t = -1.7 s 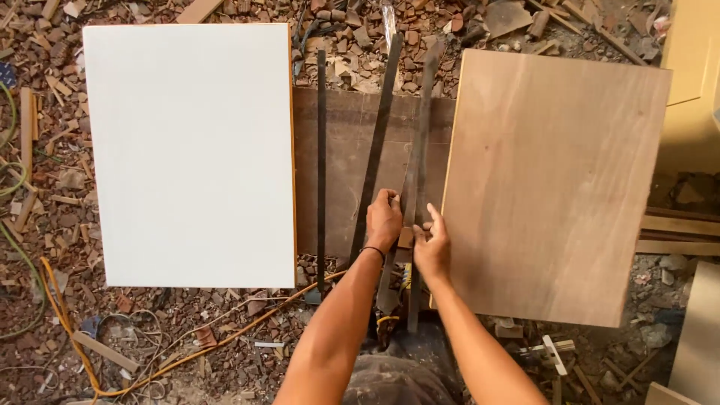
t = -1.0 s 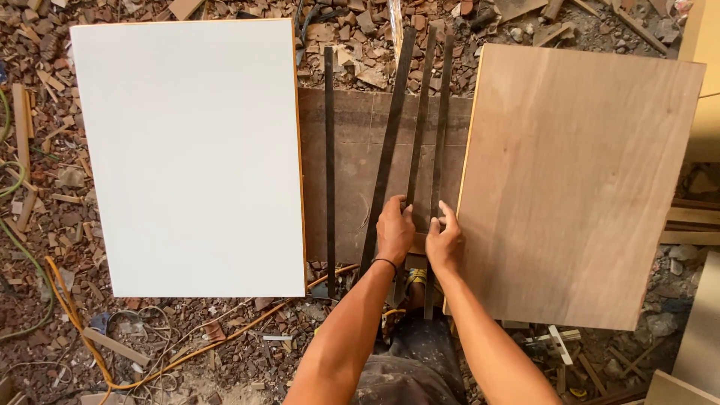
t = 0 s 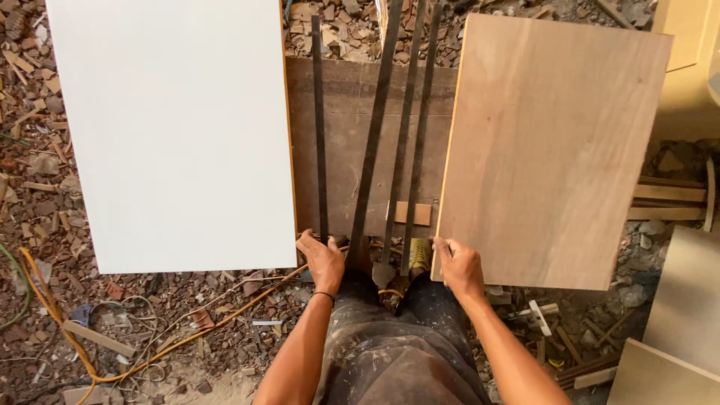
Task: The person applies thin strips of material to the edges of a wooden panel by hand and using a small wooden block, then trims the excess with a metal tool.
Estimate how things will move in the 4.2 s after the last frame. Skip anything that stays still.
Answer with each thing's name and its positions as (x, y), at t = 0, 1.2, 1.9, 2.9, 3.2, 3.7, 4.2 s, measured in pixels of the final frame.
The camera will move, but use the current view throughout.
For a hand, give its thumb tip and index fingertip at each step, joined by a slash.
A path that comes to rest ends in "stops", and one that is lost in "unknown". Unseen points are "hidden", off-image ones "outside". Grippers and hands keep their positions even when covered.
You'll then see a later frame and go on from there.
thin dark edging strip with reddish face: (319, 135) (536, 208) (491, 293) (495, 271) (497, 268) stops
left hand: (332, 237)/(310, 231) (546, 336)/(555, 326) (441, 297)/(416, 281) (448, 276)/(435, 270) stops
right hand: (437, 241)/(438, 254) (554, 299)/(555, 251) (545, 324)/(532, 306) (553, 302)/(546, 293) stops

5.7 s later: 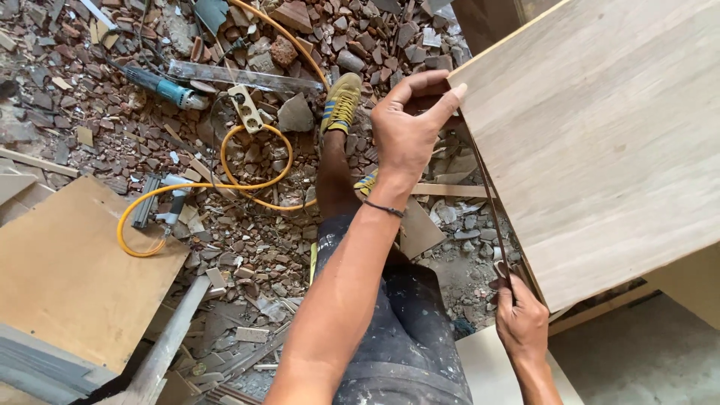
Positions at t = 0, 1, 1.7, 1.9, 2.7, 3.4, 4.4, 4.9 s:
thin dark edging strip with reddish face: (491, 197) (485, 208) (490, 230) (487, 230) (476, 224) (479, 233) (470, 223) (491, 230)
left hand: (460, 91)/(446, 73) (490, 174)/(480, 170) (497, 214)/(484, 210) (492, 216)/(480, 210) (506, 254)/(497, 247) (506, 254)/(496, 245) (463, 180)/(446, 182) (452, 118)/(420, 85)
right hand: (504, 285)/(500, 276) (524, 303)/(526, 295) (524, 322)/(536, 323) (524, 328)/(540, 330) (522, 297)/(517, 304) (523, 295)/(516, 287) (524, 293)/(514, 284) (559, 329)/(591, 349)

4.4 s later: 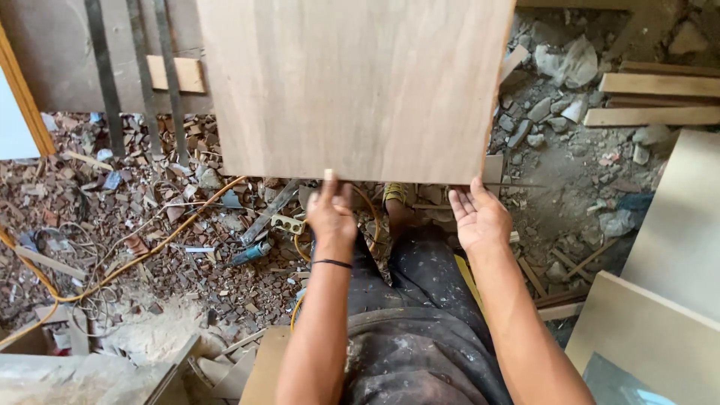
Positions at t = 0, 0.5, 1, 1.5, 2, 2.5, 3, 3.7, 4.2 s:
thin dark edging strip with reddish face: (380, 182) (403, 179) (402, 180) (400, 177) (397, 171) hidden hidden (358, 175) (358, 175)
thin dark edging strip: (143, 65) (143, 65) (143, 65) (143, 65) (143, 65) (143, 65) outside outside outside
small wooden block: (175, 74) (175, 74) (175, 74) (175, 74) (175, 74) (175, 74) (174, 79) (281, 221) (221, 187)
left hand: (328, 175)/(326, 184) (259, 173)/(242, 173) (271, 170)/(249, 174) (336, 187)/(321, 178) (410, 194)/(414, 182) (157, 157)/(179, 159) (133, 127)/(162, 131) (196, 179)/(199, 173) (327, 167)/(359, 151)
right hand: (478, 180)/(473, 179) (519, 183)/(564, 172) (385, 147)/(386, 80) (384, 151)/(386, 77) (389, 150)/(392, 78) (226, 114)/(217, 88) (169, 80)/(161, 63) (267, 233)/(287, 206) (214, 191)/(231, 180)

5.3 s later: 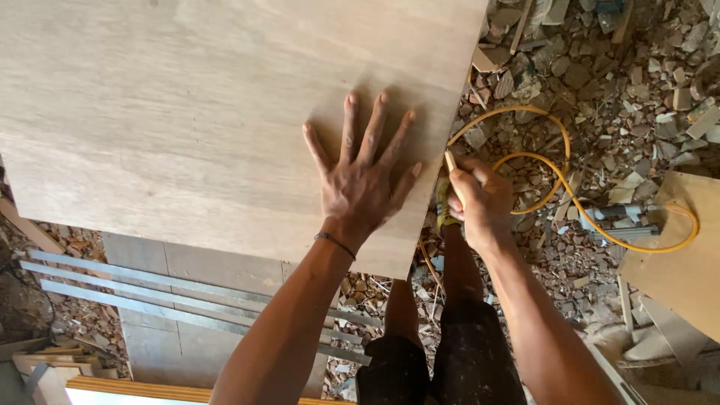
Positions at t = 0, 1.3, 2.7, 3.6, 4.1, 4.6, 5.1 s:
small wooden block: (452, 166) (475, 80) outside (455, 134) (422, 236) (388, 302) (541, 277)
left hand: (420, 167)/(412, 112) (421, 126)/(403, 45) (422, 128)/(404, 49) (421, 127)/(402, 43) (419, 111)/(394, 37) (418, 96)/(384, 27) (414, 95)/(391, 32)
right hand: (454, 174)/(446, 166) (480, 73)/(473, 67) outside (457, 141)/(449, 140) (424, 248)/(419, 237) (394, 319)/(382, 304) (538, 278)/(549, 250)

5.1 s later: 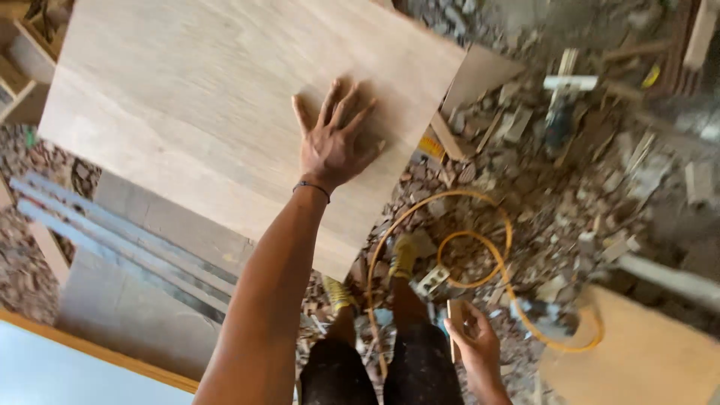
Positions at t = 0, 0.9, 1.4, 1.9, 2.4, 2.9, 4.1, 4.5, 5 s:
thin dark edging strip with reddish face: (152, 233) (152, 233) (197, 231) (134, 245) (97, 131) outside outside outside outside
small wooden block: (456, 326) (204, 323) (186, 332) (196, 347) stops
left hand: (384, 147)/(378, 102) (185, 330)/(180, 327) (170, 338)/(167, 337) (211, 271)/(189, 280) (179, 103)/(153, 109) outside outside outside outside
right hand: (450, 321)/(464, 303) (312, 302)/(296, 277) (320, 290)/(313, 272) (304, 271)/(292, 261) (330, 155)/(301, 140) outside (459, 49)/(464, 42) (460, 46)/(456, 50) (460, 47)/(452, 52)

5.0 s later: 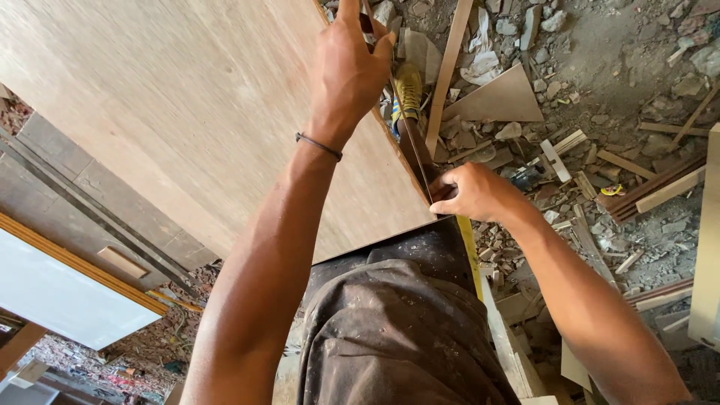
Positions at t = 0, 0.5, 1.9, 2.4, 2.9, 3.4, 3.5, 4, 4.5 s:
thin dark edging strip with reddish face: (395, 90) (374, 59) (327, 31) (328, 32) (323, 28) (325, 24) (324, 22) (316, 6) (312, 6)
left hand: (388, 34)/outside (371, 43)/(374, 17) (353, 39)/(349, 44) (353, 45)/(344, 45) (349, 43)/(345, 45) (321, 29)/(312, 13) (315, 18)/(304, 4) outside outside
right hand: (436, 210)/(436, 195) (433, 213)/(438, 189) (430, 215)/(430, 199) (415, 194)/(420, 180) (416, 196)/(418, 182) (366, 116)/(369, 94) (369, 116)/(371, 100) (328, 43)/(330, 34) outside

